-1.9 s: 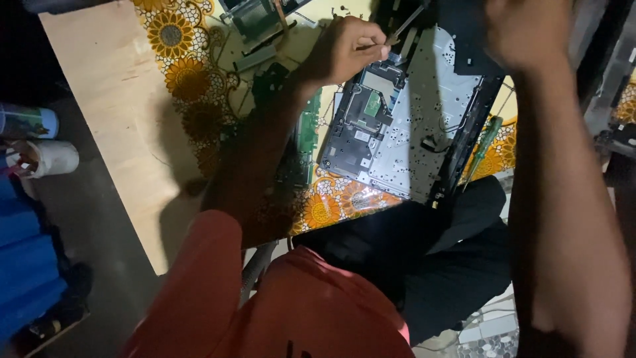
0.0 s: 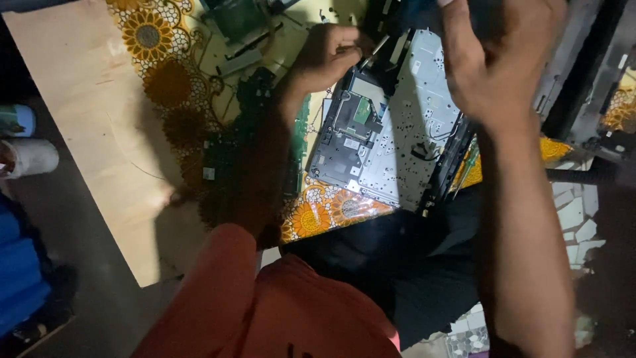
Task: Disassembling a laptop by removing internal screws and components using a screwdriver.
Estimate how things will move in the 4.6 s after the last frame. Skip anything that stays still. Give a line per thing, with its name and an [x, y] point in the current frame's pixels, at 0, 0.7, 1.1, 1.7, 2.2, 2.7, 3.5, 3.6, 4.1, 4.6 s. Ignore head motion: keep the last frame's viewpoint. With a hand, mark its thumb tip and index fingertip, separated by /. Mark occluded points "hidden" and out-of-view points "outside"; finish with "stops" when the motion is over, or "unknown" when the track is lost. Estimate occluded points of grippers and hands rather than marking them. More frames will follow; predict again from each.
left hand: [357, 54]/[370, 50] [359, 46]/[369, 50] [357, 50]/[356, 37] [363, 51]/[367, 52] [364, 50]/[362, 51] [359, 51]/[369, 48] [357, 52]/[356, 28] [359, 54]/[352, 27] [360, 50]/[358, 49] [357, 51]/[349, 22]
right hand: outside [485, 31]/[525, 1] [482, 28]/outside [483, 37]/[528, 4] [488, 36]/[545, 15] [478, 38]/[526, 3] [478, 23]/outside [481, 25]/outside [470, 34]/[530, 0] [472, 40]/outside

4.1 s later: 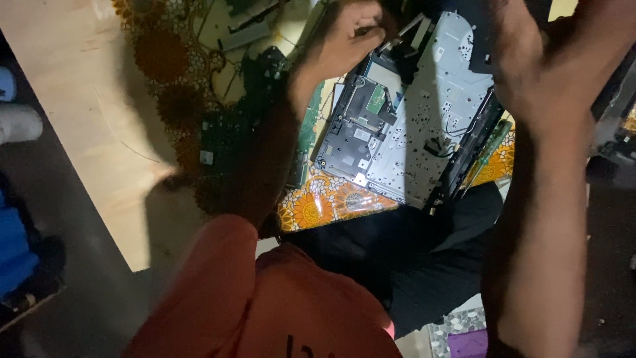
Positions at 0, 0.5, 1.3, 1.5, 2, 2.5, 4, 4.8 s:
blue-handled screwdriver: hidden hidden hidden [443, 4] outside [438, 5] [471, 272] [455, 243]
left hand: [382, 34]/[380, 34] [378, 35]/[372, 2] [380, 38]/[380, 11] [378, 40]/[376, 9] [381, 32]/[389, 22] [377, 37]/[372, 6] [400, 336]/[407, 319] [334, 206]/[323, 198]
right hand: [506, 27]/outside [508, 34]/outside [521, 9]/outside [507, 2]/outside [519, 6]/outside outside [428, 264]/[444, 255] [425, 225]/[422, 230]

